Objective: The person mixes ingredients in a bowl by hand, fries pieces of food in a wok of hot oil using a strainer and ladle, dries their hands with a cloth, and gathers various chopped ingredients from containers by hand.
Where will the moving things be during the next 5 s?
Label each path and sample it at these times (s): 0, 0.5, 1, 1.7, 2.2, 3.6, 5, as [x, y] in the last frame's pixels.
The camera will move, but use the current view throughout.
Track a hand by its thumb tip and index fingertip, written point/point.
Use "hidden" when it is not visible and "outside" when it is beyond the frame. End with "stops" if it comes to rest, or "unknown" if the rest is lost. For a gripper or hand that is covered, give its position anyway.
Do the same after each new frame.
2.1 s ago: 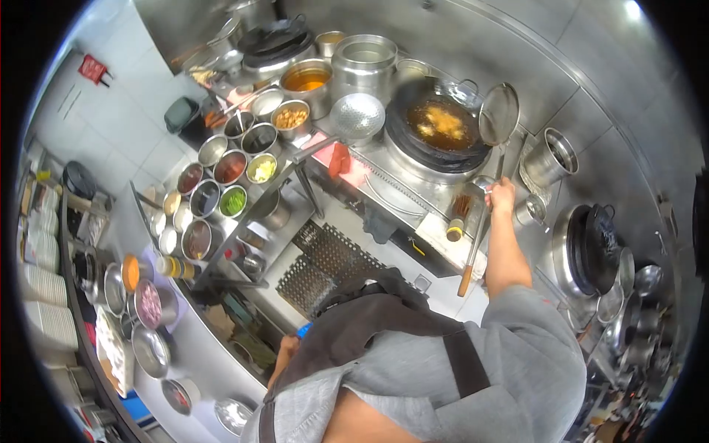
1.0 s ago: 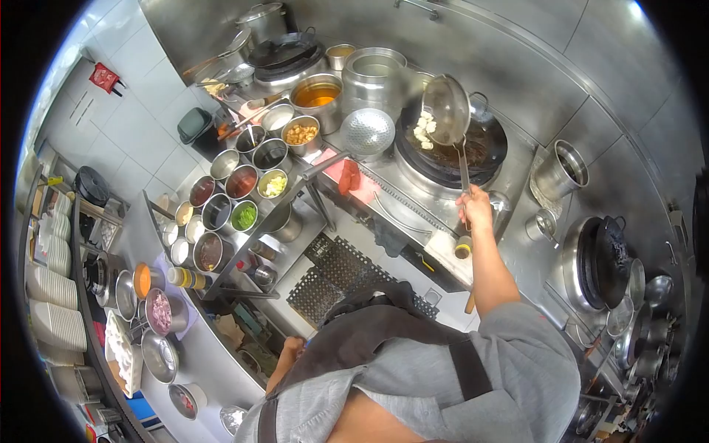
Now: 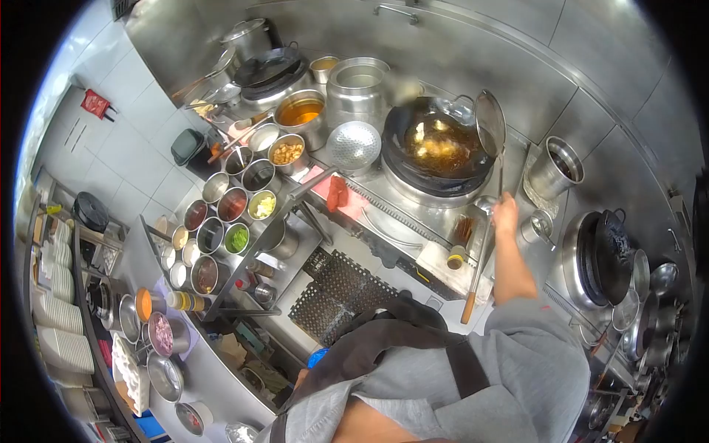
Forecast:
long-handled wire mesh strainer: [492, 133] [455, 122] [516, 123] [573, 152] stops
steel ladle with wooden handle: [482, 255] [482, 255] [482, 255] [482, 255] [482, 255] [449, 148] [586, 171]
left hand: [315, 367]/[319, 367] [324, 303]/[327, 303] [326, 298]/[324, 301] [334, 293]/[334, 290] [432, 161]/[426, 162] [327, 302]/[323, 298] [336, 294]/[335, 295]
right hand: [502, 201]/[501, 193] [467, 175]/[465, 176] [521, 197]/[519, 190] [559, 198]/[557, 195] [509, 270]/[507, 273] [460, 164]/[459, 164] [584, 181]/[582, 182]

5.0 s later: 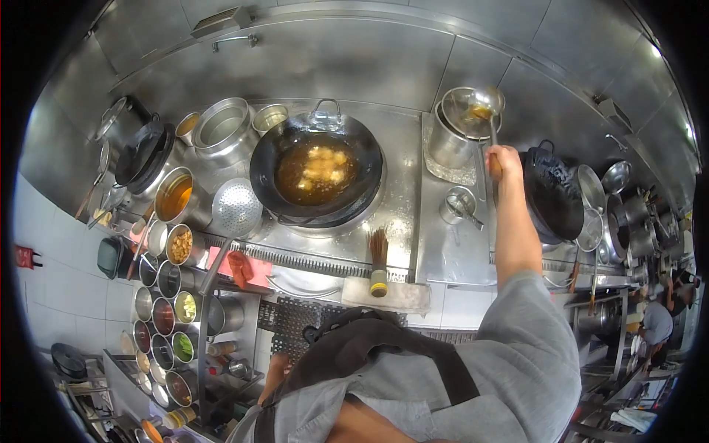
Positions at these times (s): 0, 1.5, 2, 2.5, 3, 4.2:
steel ladle with wooden handle: [492, 131] [410, 244] stops
left hand: [290, 355]/[290, 355] [283, 343]/[283, 342] [273, 336]/[273, 334] [276, 314]/[280, 312] [260, 327]/[259, 330] [285, 334]/[283, 333]
right hand: [492, 146]/[490, 149] [486, 184]/[485, 182] [494, 272]/[491, 275] [391, 398]/[391, 399] [456, 267]/[460, 264] [453, 254]/[454, 248]

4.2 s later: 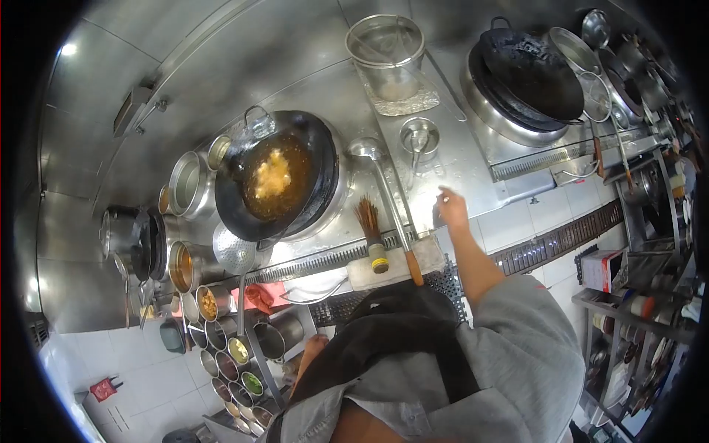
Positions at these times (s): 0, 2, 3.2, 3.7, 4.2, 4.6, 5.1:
left hand: [325, 335]/[325, 334] [481, 276]/[482, 274] [600, 263]/[598, 263] [684, 303]/[690, 289] unknown
right hand: [442, 194]/[442, 186] [536, 377]/[535, 376] [568, 359]/[565, 358] [605, 354]/[602, 353] [582, 368]/[578, 369] [608, 329]/[603, 330] [618, 324]/[614, 326]

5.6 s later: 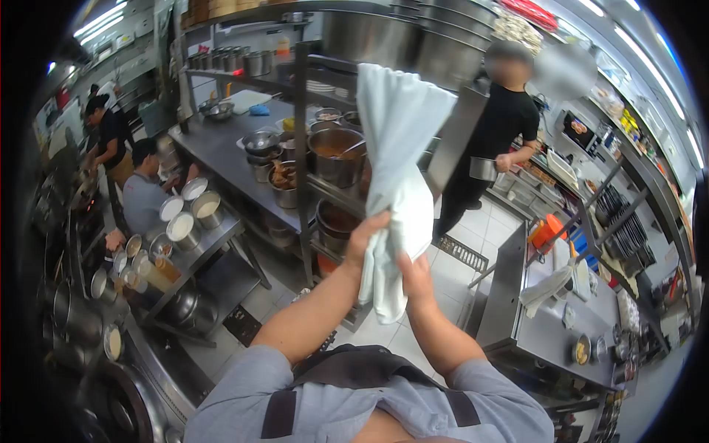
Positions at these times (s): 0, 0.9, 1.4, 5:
white cloth towel: [395, 188] [379, 163] [372, 166] [371, 168]
left hand: [383, 210]/[403, 202] [358, 204]/[351, 185] [360, 207]/[346, 186] [352, 221]/[333, 188]
right hand: [396, 250]/[397, 227] [379, 325]/[380, 314] [429, 376]/[431, 377] unknown

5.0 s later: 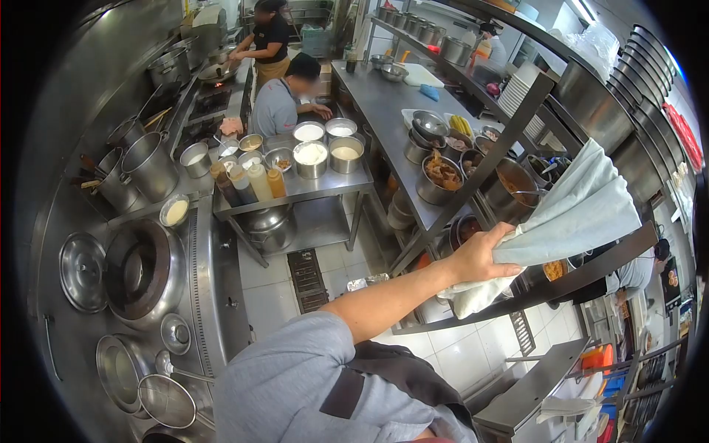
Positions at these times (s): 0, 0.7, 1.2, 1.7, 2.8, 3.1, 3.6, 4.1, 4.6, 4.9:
white cloth towel: [548, 230] [550, 229] [541, 220] [523, 186] [506, 174] [509, 177] [506, 179] [506, 179] [506, 179] hidden
left hand: [516, 270]/[517, 230] [517, 270]/[516, 230] [510, 260]/[513, 227] [501, 210]/[498, 193] [493, 206]/[486, 189] [493, 211]/[483, 188] [445, 240]/[437, 220] [387, 369]/[385, 363] [456, 361]/[453, 355] [481, 340]/[480, 337]

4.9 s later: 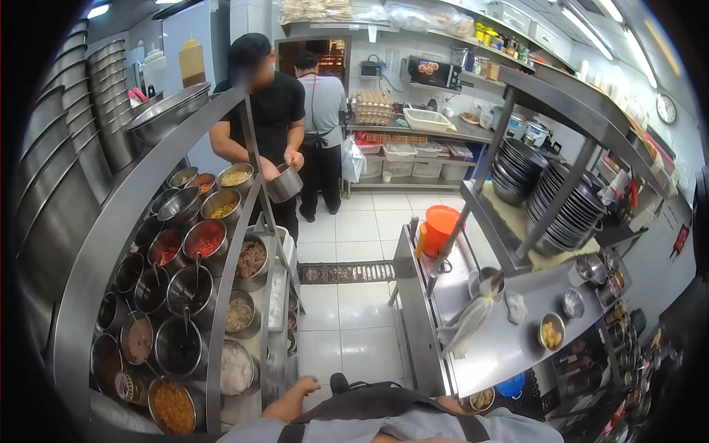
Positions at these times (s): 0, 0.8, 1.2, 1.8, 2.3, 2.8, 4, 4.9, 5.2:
left hand: [319, 385]/[318, 379] [295, 355]/[292, 354] [296, 318]/[293, 319] [297, 319]/[296, 318] [318, 247]/[317, 249] [301, 253]/[299, 255] [312, 293]/[309, 294] [310, 296]/[307, 298] [306, 301]/[304, 303]
right hand: [431, 405]/[433, 404] [395, 318]/[395, 317] [389, 276]/[387, 276] [391, 270]/[391, 274] unknown

